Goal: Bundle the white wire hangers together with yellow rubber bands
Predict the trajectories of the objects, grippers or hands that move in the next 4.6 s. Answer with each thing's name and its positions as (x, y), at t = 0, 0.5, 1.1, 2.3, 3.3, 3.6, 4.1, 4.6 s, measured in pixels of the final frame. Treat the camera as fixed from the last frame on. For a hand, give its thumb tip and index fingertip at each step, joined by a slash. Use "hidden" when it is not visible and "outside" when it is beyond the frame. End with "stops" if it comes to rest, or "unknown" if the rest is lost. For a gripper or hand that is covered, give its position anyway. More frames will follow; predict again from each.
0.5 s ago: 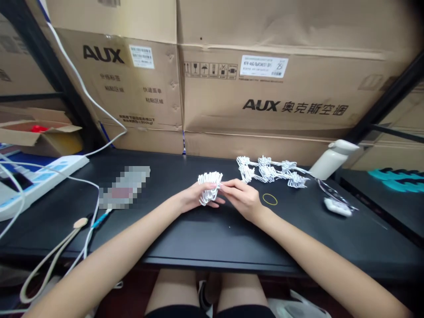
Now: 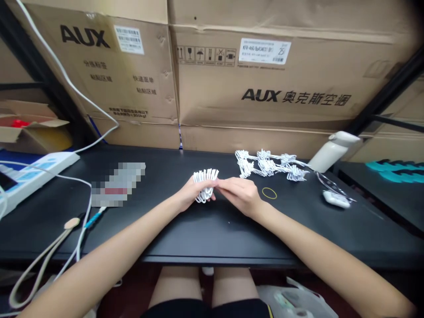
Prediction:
bunch of white wire hangers: (206, 185) (206, 181) (208, 186) (194, 173) (197, 176) (200, 179) (205, 182) (208, 186)
yellow rubber band: (269, 193) (269, 191) (238, 170) (209, 186) (213, 190) (211, 184) (219, 178) (224, 179)
left hand: (219, 182)/(219, 184) (218, 179)/(219, 179) (226, 194)/(222, 181) (206, 169)/(208, 168) (210, 170)/(210, 171) (210, 170)/(213, 177) (214, 181)/(217, 186) (224, 199)/(223, 191)
right hand: (221, 189)/(213, 186) (271, 195)/(270, 194) (242, 164)/(242, 165) (216, 212)/(207, 209) (223, 211)/(217, 217) (223, 203)/(211, 197) (233, 171)/(226, 173) (236, 168)/(225, 156)

